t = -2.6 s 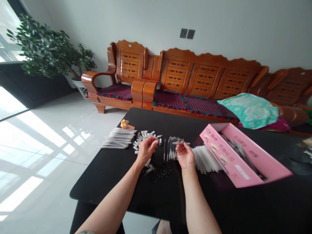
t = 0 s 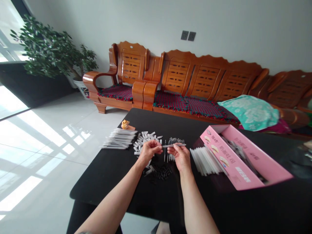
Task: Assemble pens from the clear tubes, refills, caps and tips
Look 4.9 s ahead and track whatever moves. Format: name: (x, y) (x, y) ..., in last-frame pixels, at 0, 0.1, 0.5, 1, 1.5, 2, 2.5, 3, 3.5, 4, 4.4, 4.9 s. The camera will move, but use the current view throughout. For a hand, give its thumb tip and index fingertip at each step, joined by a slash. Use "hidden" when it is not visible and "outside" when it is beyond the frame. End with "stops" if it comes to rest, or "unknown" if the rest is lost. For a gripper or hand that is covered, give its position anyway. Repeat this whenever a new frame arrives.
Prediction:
translucent pen cap: hidden hidden hidden hidden hidden hidden hidden (151, 150) (152, 143) (158, 146) (160, 147) (162, 148)
black pen tip: (161, 147) (161, 147) (161, 147) (161, 147) (162, 147) (162, 147) (164, 151) (164, 155) (163, 152) (162, 148) hidden hidden
left hand: (163, 147)/(160, 147) (163, 147)/(160, 147) (162, 144)/(161, 150) (162, 145)/(161, 150) (164, 147)/(161, 147) (162, 146)/(161, 147) (152, 144)/(151, 145) (154, 152)/(154, 150) (155, 143)/(153, 144) (159, 145)/(156, 147) (160, 145)/(157, 147) (162, 148)/(161, 149)

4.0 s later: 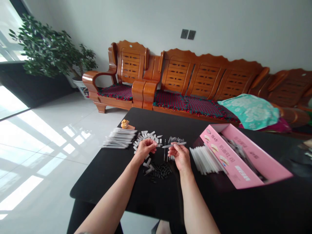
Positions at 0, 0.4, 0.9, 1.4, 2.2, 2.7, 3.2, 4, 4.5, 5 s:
clear pen tube: (175, 145) (173, 145) (173, 146) (174, 147) (125, 133) (110, 137) (107, 139) (110, 146) (109, 148) (111, 150)
translucent pen cap: (157, 146) (160, 146) (162, 147) (164, 148) hidden hidden hidden hidden hidden hidden
left hand: (159, 144)/(156, 146) (160, 144)/(157, 146) (162, 147)/(161, 148) (165, 149)/(165, 150) (131, 132)/(131, 131) (110, 133)/(108, 131) (102, 138)/(103, 132) (114, 136)/(110, 135) (113, 137)/(109, 135) (125, 135)/(126, 129)
right hand: (175, 144)/(173, 143) (172, 145)/(171, 144) (172, 145)/(171, 145) (174, 145)/(173, 146) (177, 143)/(174, 142) (176, 144)/(174, 142) (177, 144)/(175, 142) (192, 145)/(191, 143) (193, 156)/(193, 155) (190, 154)/(190, 155)

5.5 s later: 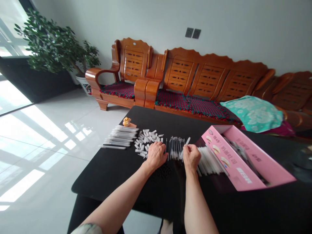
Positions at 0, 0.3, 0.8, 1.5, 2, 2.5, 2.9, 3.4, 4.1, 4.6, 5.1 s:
clear pen tube: (186, 146) (183, 146) (187, 144) (189, 144) (179, 145) (183, 145) (184, 145) (183, 145) (183, 145) (179, 145) (177, 145)
left hand: (168, 154)/(165, 152) (162, 151)/(161, 151) (160, 147)/(159, 148) (161, 148)/(161, 149) (159, 144)/(163, 142) (151, 149)/(152, 149) (149, 154)/(152, 153) (151, 150)/(152, 149) (154, 159)/(156, 159) (163, 151)/(164, 148) (163, 147)/(162, 146)
right hand: (186, 145)/(186, 146) (185, 143)/(184, 145) (188, 144)/(190, 142) (191, 144)/(193, 142) (181, 144)/(181, 142) (186, 143)/(185, 141) (186, 144)/(185, 142) (185, 144)/(184, 142) (185, 145)/(184, 142) (181, 145)/(181, 143) (179, 145)/(180, 143)

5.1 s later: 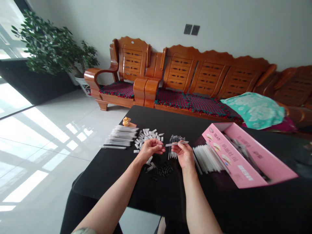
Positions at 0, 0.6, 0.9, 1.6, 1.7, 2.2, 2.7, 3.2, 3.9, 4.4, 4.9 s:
translucent pen cap: hidden hidden hidden hidden hidden hidden hidden hidden (152, 155) (155, 144) (160, 144)
left hand: (163, 146)/(162, 145) (164, 146)/(163, 145) (165, 146)/(162, 145) (165, 148)/(163, 147) (164, 146)/(163, 147) (164, 146)/(161, 145) (165, 147)/(162, 142) (163, 145)/(163, 146) (155, 153)/(153, 152) (157, 143)/(157, 144) (160, 142)/(158, 143)
right hand: (179, 144)/(180, 142) (177, 143)/(178, 142) (177, 143)/(178, 142) (177, 143)/(178, 142) (177, 143)/(179, 142) (176, 143)/(178, 142) (176, 143)/(178, 142) (176, 143)/(178, 143) (179, 144)/(178, 138) (182, 142)/(179, 140) (176, 144)/(173, 143)

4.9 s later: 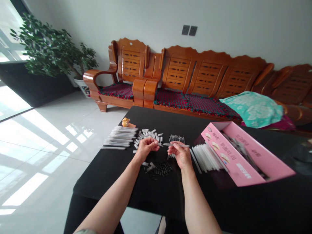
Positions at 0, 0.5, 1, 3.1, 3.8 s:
clear pen tube: (176, 145) (174, 146) (175, 146) (126, 131) hidden
clear pen tube: hidden hidden hidden (191, 157) (183, 146)
translucent pen cap: (159, 144) (161, 147) (167, 148) hidden hidden
left hand: (159, 142)/(157, 143) (163, 147)/(164, 146) (167, 149)/(167, 153) (137, 135)/(138, 133) (168, 157)/(168, 151)
right hand: (174, 144)/(172, 142) (172, 144)/(170, 143) (174, 144)/(173, 145) (188, 148)/(190, 151) (185, 142)/(185, 144)

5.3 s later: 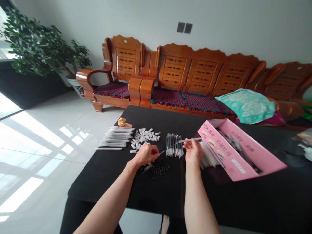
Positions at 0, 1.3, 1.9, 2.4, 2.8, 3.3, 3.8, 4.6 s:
clear pen tube: (190, 140) (177, 141) (175, 141) stops
left hand: (160, 155)/(158, 157) (158, 146)/(159, 146) (162, 145)/(161, 142) (162, 145)/(160, 142) (162, 146)/(160, 142) (163, 147)/(161, 140) (162, 144)/(160, 149) (161, 143)/(160, 148)
right hand: (193, 139)/(192, 139) (179, 141)/(179, 139) (176, 141)/(178, 140) stops

